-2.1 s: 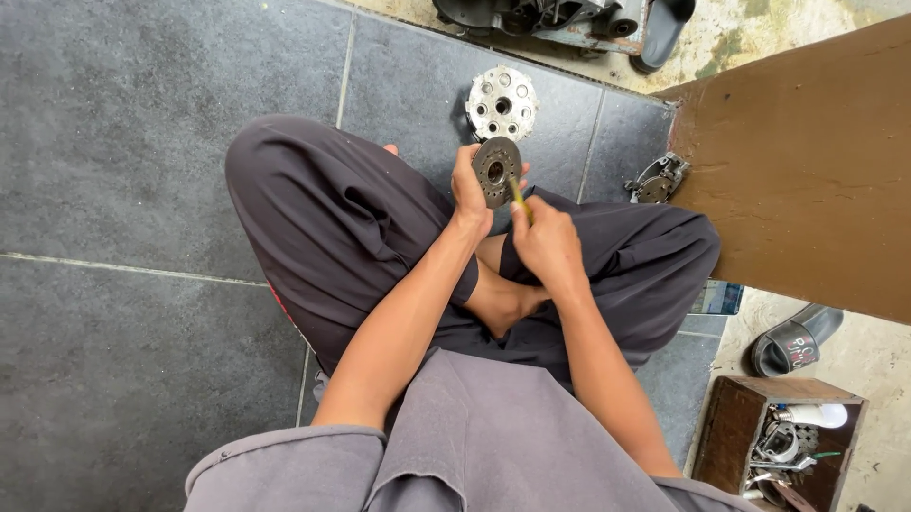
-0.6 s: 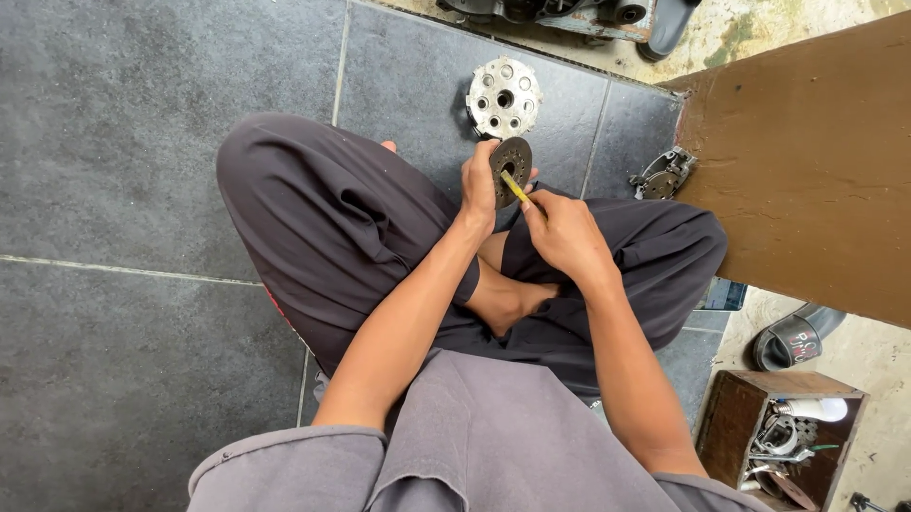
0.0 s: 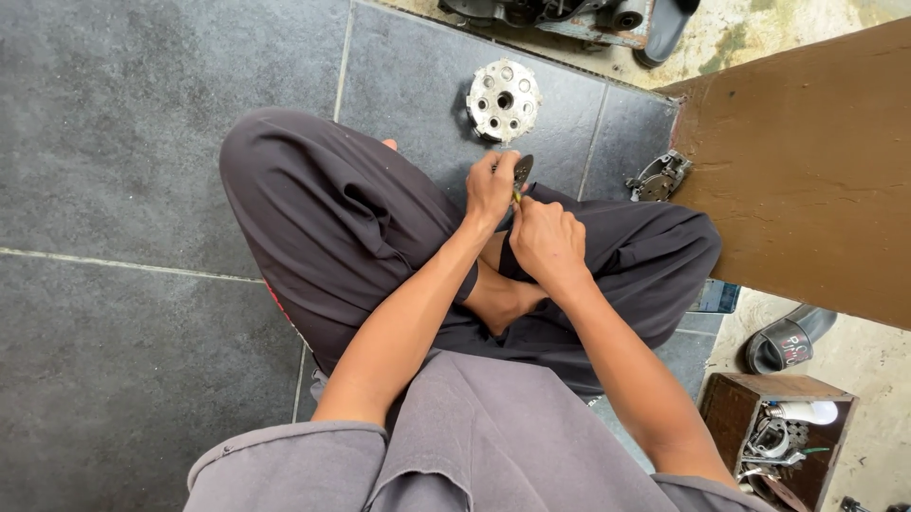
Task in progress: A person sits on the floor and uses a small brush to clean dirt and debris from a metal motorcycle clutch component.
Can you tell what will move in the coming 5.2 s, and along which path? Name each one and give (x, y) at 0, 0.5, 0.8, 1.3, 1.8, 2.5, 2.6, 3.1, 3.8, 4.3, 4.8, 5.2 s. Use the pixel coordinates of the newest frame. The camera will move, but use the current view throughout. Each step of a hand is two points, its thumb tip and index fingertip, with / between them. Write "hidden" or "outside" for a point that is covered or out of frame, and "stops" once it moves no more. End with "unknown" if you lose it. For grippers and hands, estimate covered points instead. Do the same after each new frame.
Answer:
dark round metal clutch disc: (521, 174) (521, 181) (510, 182) (489, 185) (489, 178) (486, 165) (489, 162) (498, 177) (496, 180) (501, 180) stops
small yellow-handled brush: (520, 203) (535, 230) (526, 236) (527, 225) (529, 233) (514, 226) (512, 223) (513, 225) (520, 225) (518, 224) (520, 216) (529, 217)
left hand: (522, 152)/(523, 175) (520, 152)/(530, 172) (502, 144)/(517, 159) (466, 140)/(492, 158) (465, 138)/(493, 155) (469, 136)/(499, 148) (475, 134)/(503, 151) (497, 144)/(511, 163) (494, 146)/(515, 165) (502, 148)/(513, 163) (498, 145)/(510, 162) (506, 153)/(512, 171)
right hand: (519, 207)/(524, 216) (526, 205)/(512, 219) (525, 207)/(503, 215) (542, 198)/(507, 199) (529, 221)/(509, 200) (515, 219)/(501, 205) (512, 218)/(499, 205) (510, 209)/(498, 200) (518, 216)/(508, 205) (515, 209)/(506, 200) (520, 213)/(510, 210) (532, 212)/(519, 213)

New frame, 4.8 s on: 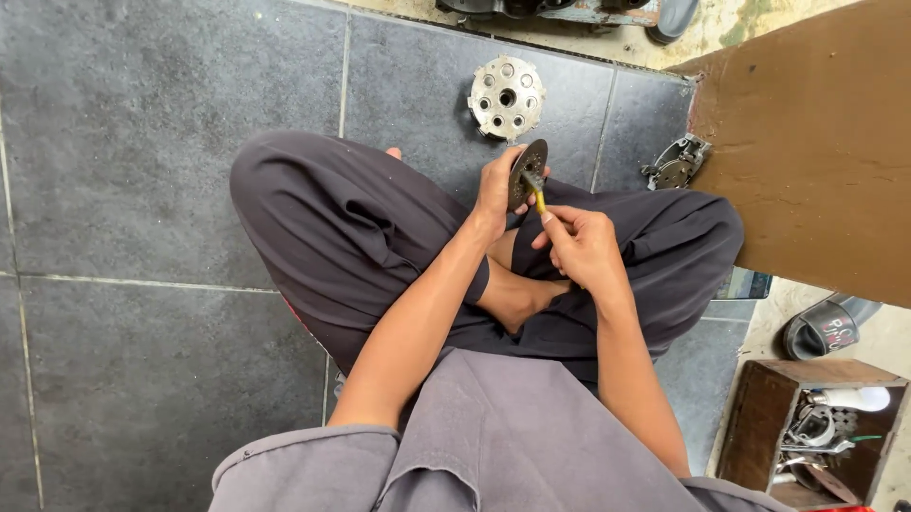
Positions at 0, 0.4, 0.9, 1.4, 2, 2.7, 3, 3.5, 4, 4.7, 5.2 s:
dark round metal clutch disc: (528, 175) (533, 179) (522, 179) (517, 182) (522, 182) (503, 177) (503, 177) (493, 178) (495, 179) (507, 179) (508, 176)
small yellow-handled brush: (549, 219) (558, 220) (558, 215) (558, 226) (554, 229) (531, 244) (527, 244) (521, 249) (538, 236) (528, 238) (526, 226)
left hand: (524, 145)/(538, 160) (532, 153)/(540, 170) (522, 149)/(533, 160) (517, 152)/(531, 159) (512, 149)/(537, 164) (489, 147)/(522, 152) (485, 148)/(521, 150) (472, 150)/(513, 152) (474, 151)/(516, 153) (487, 151)/(526, 155) (488, 149)/(526, 155)
right hand: (549, 217)/(539, 212) (561, 216)/(548, 216) (562, 216)/(545, 223) (560, 222)/(543, 231) (560, 225)/(542, 238) (537, 240)/(522, 256) (534, 242)/(520, 253) (525, 247)/(509, 258) (538, 238)/(521, 250) (531, 235)/(516, 249) (530, 225)/(512, 242)

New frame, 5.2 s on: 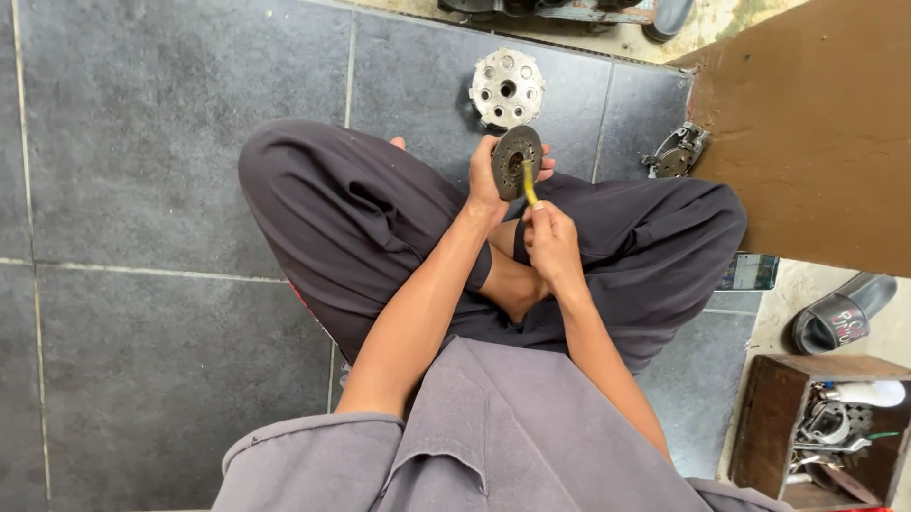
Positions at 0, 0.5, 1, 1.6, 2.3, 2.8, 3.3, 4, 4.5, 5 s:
small yellow-handled brush: (535, 209) (536, 209) (519, 221) (532, 219) (531, 220) (535, 208) (523, 212) (531, 218) (520, 226) (530, 219)
right hand: (539, 207)/(522, 225) (540, 207)/(525, 228) (524, 214)/(510, 239) (538, 210)/(524, 235) (534, 206)/(520, 229) (538, 201)/(526, 226) (528, 202)/(518, 229) (534, 208)/(525, 235) (527, 217)/(513, 241) (535, 212)/(522, 237)

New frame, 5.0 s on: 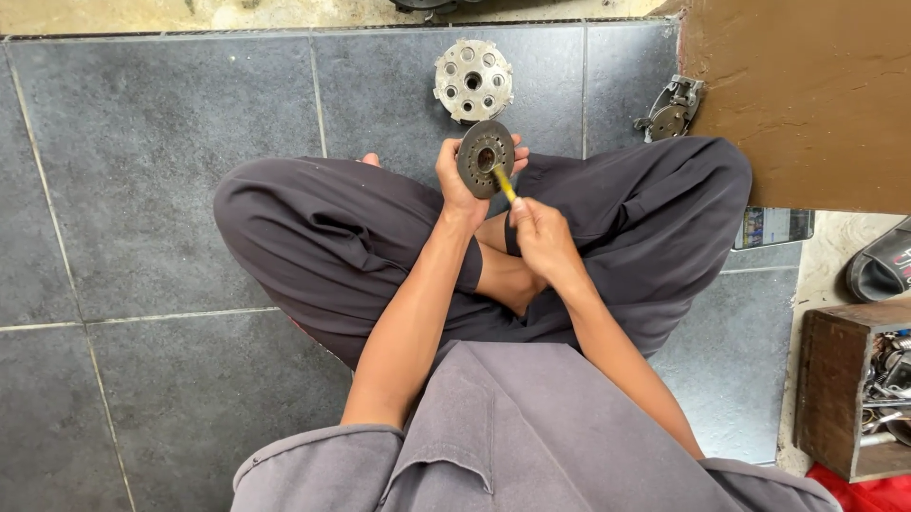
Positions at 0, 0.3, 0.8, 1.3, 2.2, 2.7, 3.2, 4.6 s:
dark round metal clutch disc: (485, 159) (483, 157) (486, 162) (490, 168) (505, 163) (501, 158) (498, 163) (509, 179)
left hand: (459, 136)/(501, 129) (456, 133)/(498, 127) (459, 138)/(500, 134) (465, 143)/(508, 138) (487, 136)/(525, 138) (481, 129)/(520, 136) (476, 136)/(517, 144) (491, 151)/(540, 160)
right hand: (521, 202)/(513, 229) (520, 199)/(511, 228) (518, 203)/(508, 232) (509, 215)/(502, 241) (530, 185)/(517, 214) (524, 176)/(509, 208) (515, 198)/(506, 227) (532, 207)/(530, 238)

